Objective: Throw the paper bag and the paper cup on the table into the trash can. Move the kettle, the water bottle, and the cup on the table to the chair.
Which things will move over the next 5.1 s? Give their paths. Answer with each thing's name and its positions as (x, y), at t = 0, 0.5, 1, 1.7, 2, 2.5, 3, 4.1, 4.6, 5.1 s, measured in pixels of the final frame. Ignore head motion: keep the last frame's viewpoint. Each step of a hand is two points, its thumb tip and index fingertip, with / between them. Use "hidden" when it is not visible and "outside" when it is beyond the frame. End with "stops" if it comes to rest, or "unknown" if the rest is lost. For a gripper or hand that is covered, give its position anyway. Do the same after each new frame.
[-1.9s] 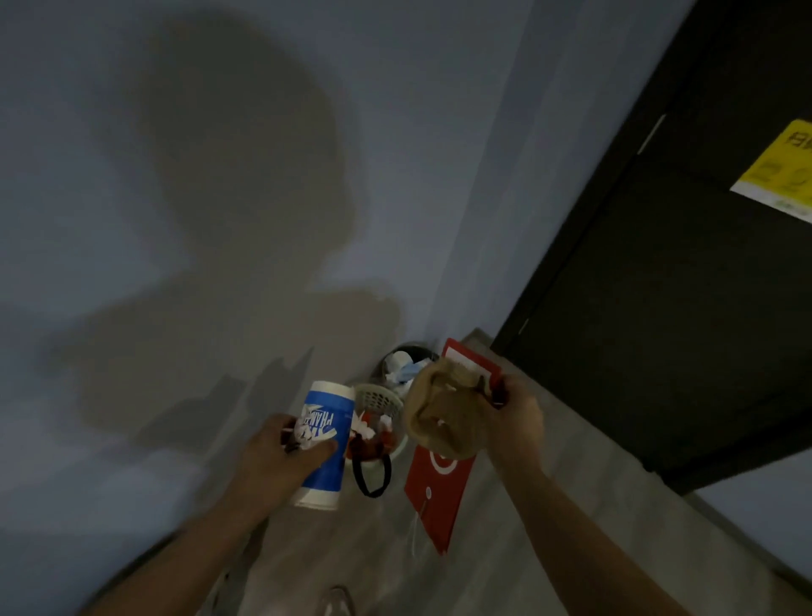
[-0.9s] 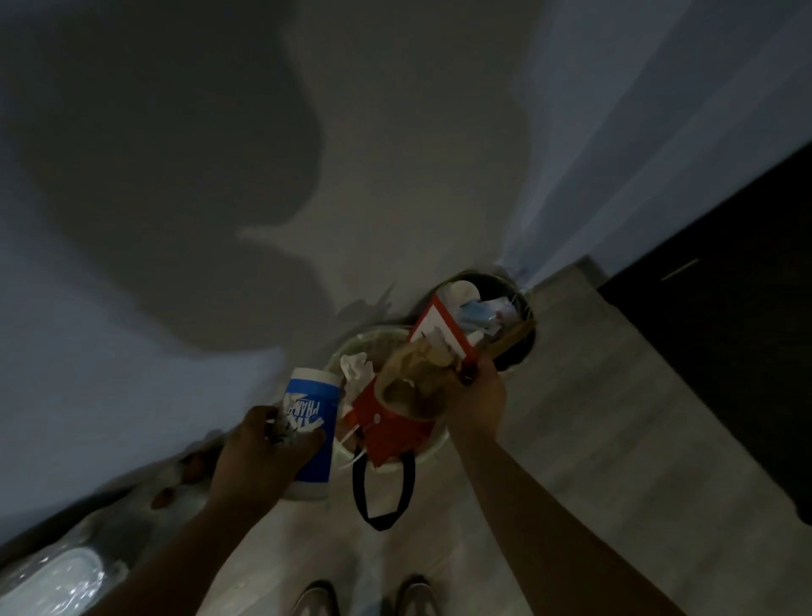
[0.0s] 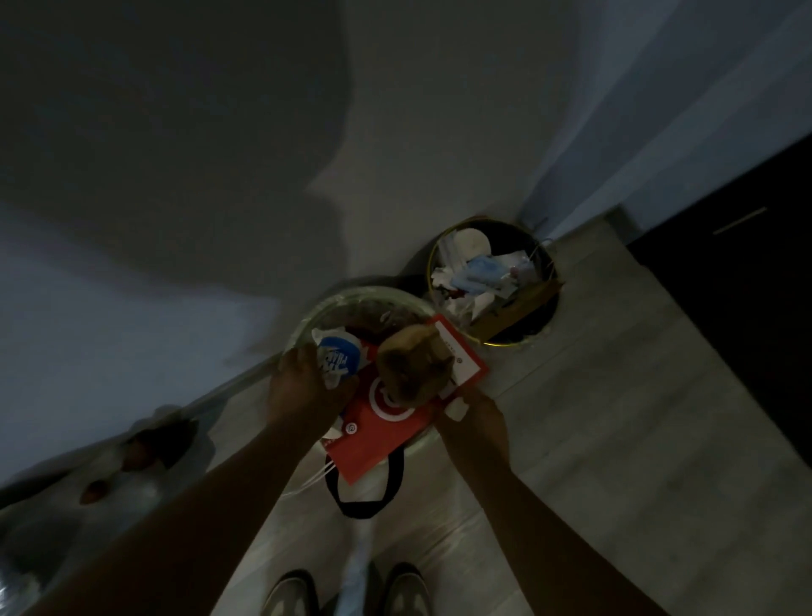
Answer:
blue and white paper cup: (339, 370) (316, 369) (316, 369) (316, 369) hidden hidden hidden hidden hidden hidden
left hand: (358, 378)/(316, 348) (326, 472)/(312, 406) unknown
right hand: (424, 400)/(447, 386) (449, 480)/(465, 419) unknown

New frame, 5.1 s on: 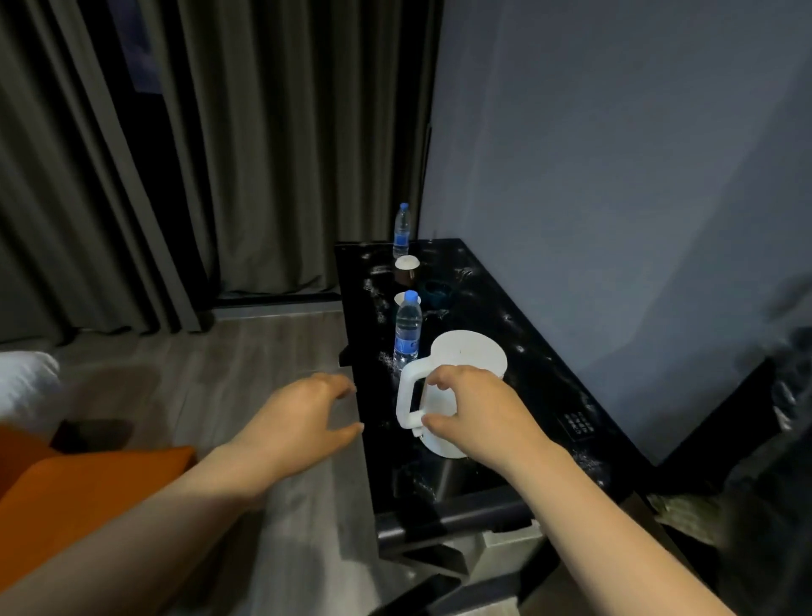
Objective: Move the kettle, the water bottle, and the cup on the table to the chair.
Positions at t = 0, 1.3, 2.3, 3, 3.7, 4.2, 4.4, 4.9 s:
left hand: (365, 420)/(359, 384) (342, 264)/(349, 255) (388, 250)/(400, 248) (375, 258)/(392, 259) (385, 275)/(401, 272) (392, 291)/(414, 283) (397, 299)/(419, 289) (403, 313)/(426, 296)
right hand: (426, 410)/(424, 371) (382, 268)/(399, 257) (402, 257)/(422, 256) (382, 268)/(396, 268) (397, 289)/(420, 288) (401, 300)/(414, 299) stops

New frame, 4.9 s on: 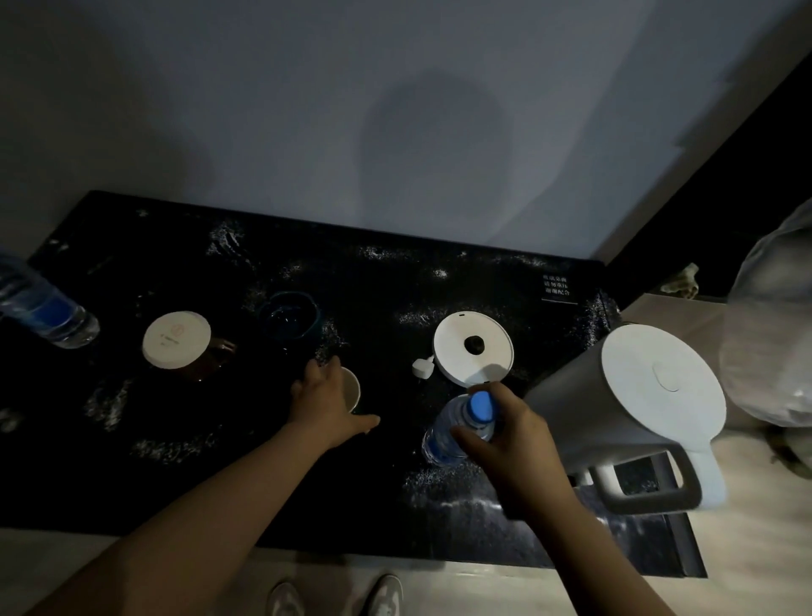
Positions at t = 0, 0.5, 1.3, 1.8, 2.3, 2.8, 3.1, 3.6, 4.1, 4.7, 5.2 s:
dark mug with white interior: (344, 392) (346, 406) (342, 421) (351, 429) (374, 541) outside outside outside outside outside outside
water bottle with blue cap: (455, 428) (456, 428) (458, 433) (460, 461) outside outside outside hidden outside outside outside
left hand: (377, 418)/(334, 353) (367, 442)/(355, 371) (364, 449)/(342, 384) (359, 469)/(362, 391) (362, 594)/(409, 496) outside outside outside outside outside outside
right hand: (455, 429)/(465, 401) (453, 430)/(465, 399) (451, 442)/(464, 413) (449, 467)/(473, 436) outside outside outside unknown

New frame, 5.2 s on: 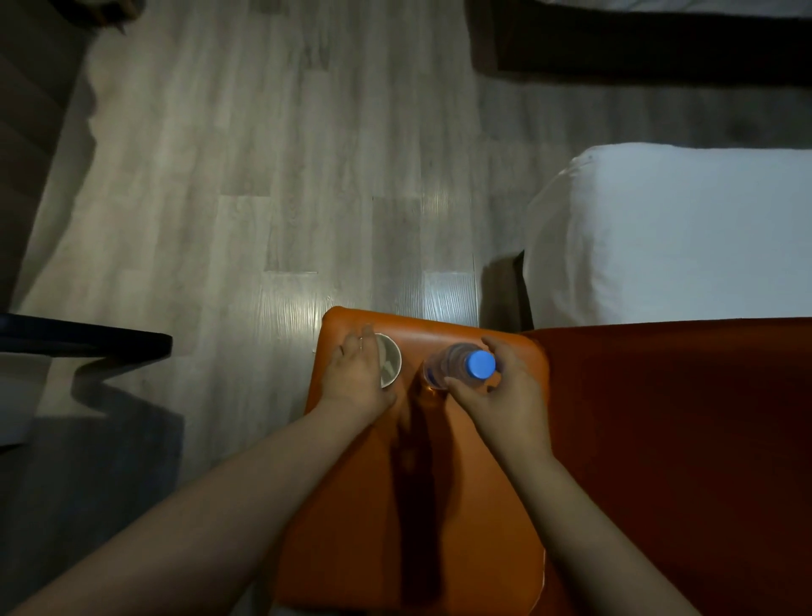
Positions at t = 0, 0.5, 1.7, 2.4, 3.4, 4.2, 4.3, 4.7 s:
left hand: (396, 389)/(365, 320) (348, 440)/(330, 419) unknown
right hand: (446, 377)/(485, 333) (471, 473)/(482, 419) unknown

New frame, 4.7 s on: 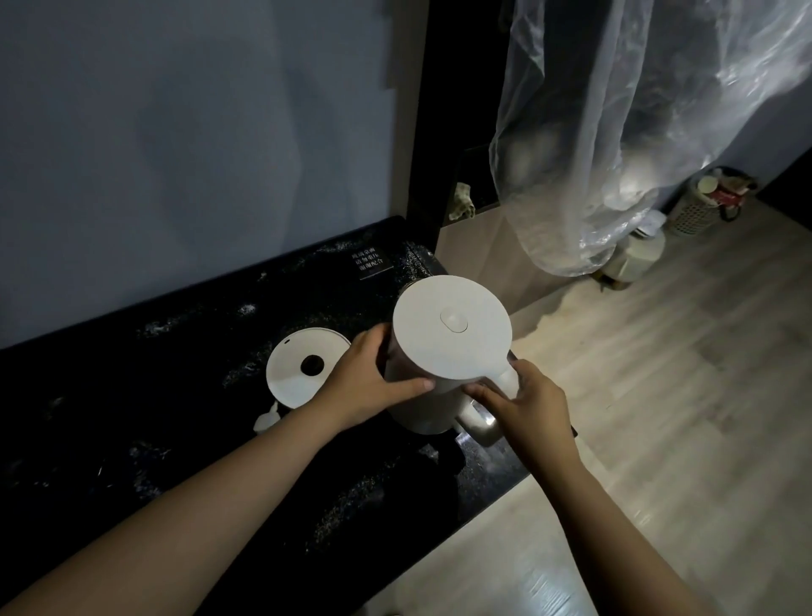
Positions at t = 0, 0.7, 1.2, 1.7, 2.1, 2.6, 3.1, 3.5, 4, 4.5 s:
white electric kettle: (445, 352) (432, 393) (438, 500) outside outside outside hidden hidden outside outside
left hand: (430, 384)/(399, 325) (426, 441)/(383, 344) (440, 598)/(385, 433) outside outside outside unknown
right hand: (466, 383)/(492, 372) (465, 434)/(493, 435) (490, 586)/(527, 593) outside outside unknown

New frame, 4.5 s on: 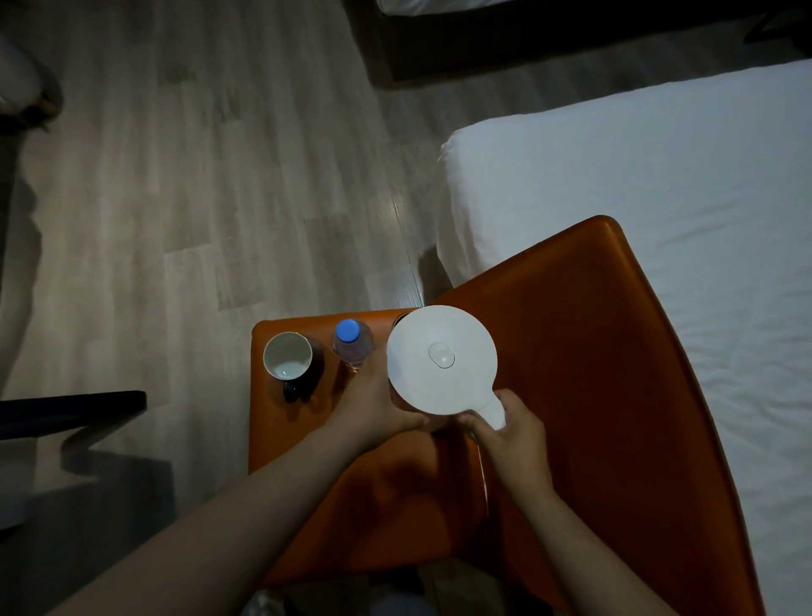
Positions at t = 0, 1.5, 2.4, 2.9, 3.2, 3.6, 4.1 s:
white electric kettle: (439, 371) outside hidden hidden hidden hidden hidden
left hand: (439, 413)/(413, 332) outside unknown
right hand: (459, 414)/(477, 411) outside unknown

